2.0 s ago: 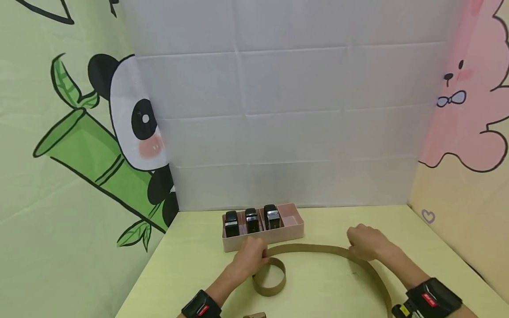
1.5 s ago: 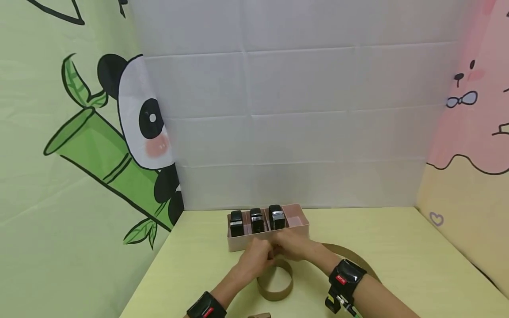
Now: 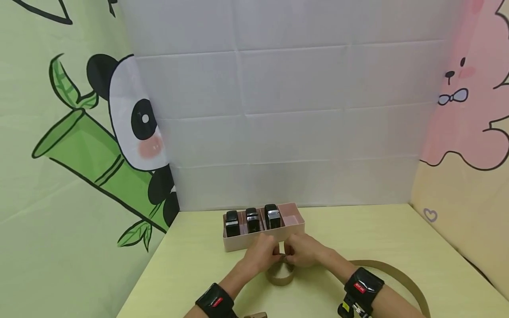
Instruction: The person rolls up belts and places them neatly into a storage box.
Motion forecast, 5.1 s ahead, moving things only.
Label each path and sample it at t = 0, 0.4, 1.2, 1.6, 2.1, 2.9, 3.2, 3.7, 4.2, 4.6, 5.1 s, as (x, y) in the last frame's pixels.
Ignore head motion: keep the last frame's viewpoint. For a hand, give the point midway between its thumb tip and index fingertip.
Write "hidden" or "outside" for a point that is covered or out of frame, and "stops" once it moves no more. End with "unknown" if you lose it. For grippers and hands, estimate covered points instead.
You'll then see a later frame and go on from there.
tan canvas belt: (282, 279) (288, 277) (298, 282) (303, 292) (303, 292) (293, 293) (293, 294) (295, 292) (294, 293) (293, 294) (288, 284)
left hand: (273, 256) (274, 270) (261, 308) (253, 271) (254, 282) (276, 252) (262, 276) (259, 276) (262, 250) (236, 274) (266, 257)
right hand: (279, 259) (283, 256) (294, 259) (300, 268) (299, 268) (294, 273) (294, 273) (296, 272) (296, 272) (296, 273) (289, 277)

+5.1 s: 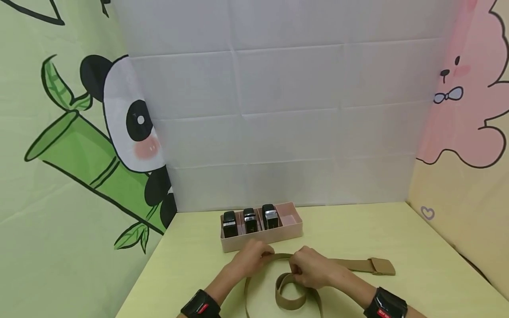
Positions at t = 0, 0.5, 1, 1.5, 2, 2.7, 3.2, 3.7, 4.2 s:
left hand: (264, 257) (275, 279) (278, 282) (275, 277) (276, 278) (264, 271) stops
right hand: (287, 277) (287, 277) (287, 278) (286, 277) (286, 275) (343, 261) (342, 268) (272, 256) (303, 249)

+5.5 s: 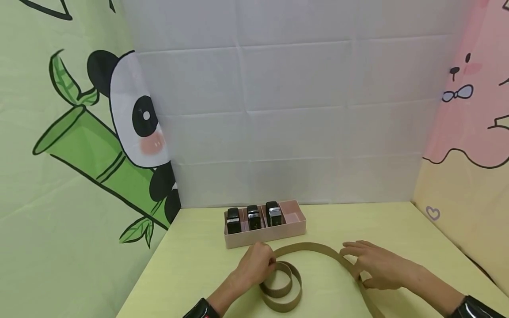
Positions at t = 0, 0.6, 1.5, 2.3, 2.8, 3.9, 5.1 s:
tan canvas belt: (289, 272) (289, 272) (290, 274) (291, 273) (292, 270) (289, 285) (306, 280)
left hand: (265, 265) (267, 264) (264, 266) (265, 263) (269, 261) (278, 260) (253, 306)
right hand: (351, 286) (326, 306) (310, 310) (290, 254) (315, 258) (284, 261) (310, 259)

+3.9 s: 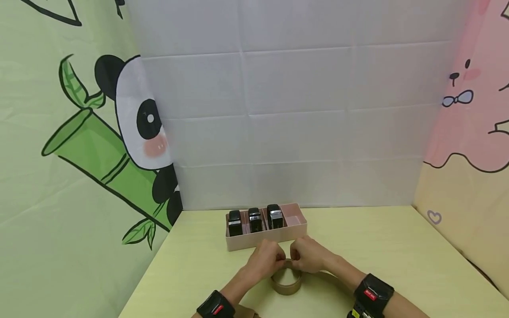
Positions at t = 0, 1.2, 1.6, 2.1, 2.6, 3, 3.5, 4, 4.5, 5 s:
tan canvas belt: (289, 288) (307, 283) (305, 287) (310, 291) (306, 286) (304, 287) (297, 297) (295, 280) stops
left hand: (279, 262) (254, 308) (254, 285) (256, 277) (262, 274) (264, 266) (289, 247) (261, 277) (281, 254) (285, 276)
right hand: (285, 263) (311, 261) (307, 265) (312, 267) (309, 263) (308, 264) (300, 276) stops

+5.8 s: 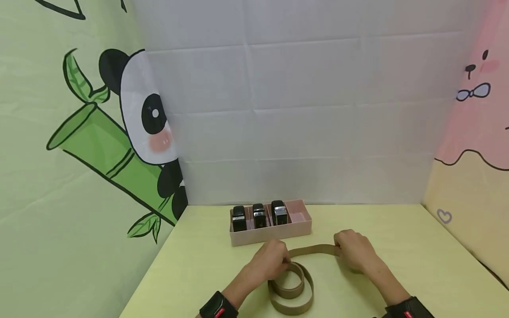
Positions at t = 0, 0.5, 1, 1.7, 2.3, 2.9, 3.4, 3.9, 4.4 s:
tan canvas belt: (297, 274) (295, 266) (295, 274) (295, 281) (297, 273) (297, 269) (298, 269) (298, 270) (295, 287)
right hand: (328, 250) (354, 253) (313, 275) (284, 249) (320, 258) (324, 263) (353, 310) (283, 310) (313, 278)

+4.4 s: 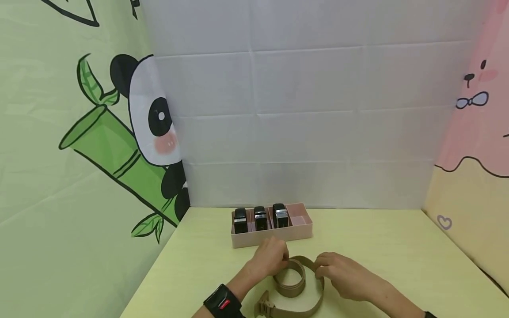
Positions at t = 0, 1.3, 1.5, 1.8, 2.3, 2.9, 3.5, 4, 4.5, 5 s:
tan canvas belt: (294, 288) (298, 294) (299, 295) (303, 294) (304, 291) (302, 300) (293, 297) (292, 297) (291, 296) (288, 300)
left hand: (279, 262) (289, 268) (290, 267) (288, 285) unknown
right hand: (312, 280) (291, 265) (288, 267) (294, 268) (300, 266) (304, 274) (297, 277) (295, 277) (293, 279) (290, 280)

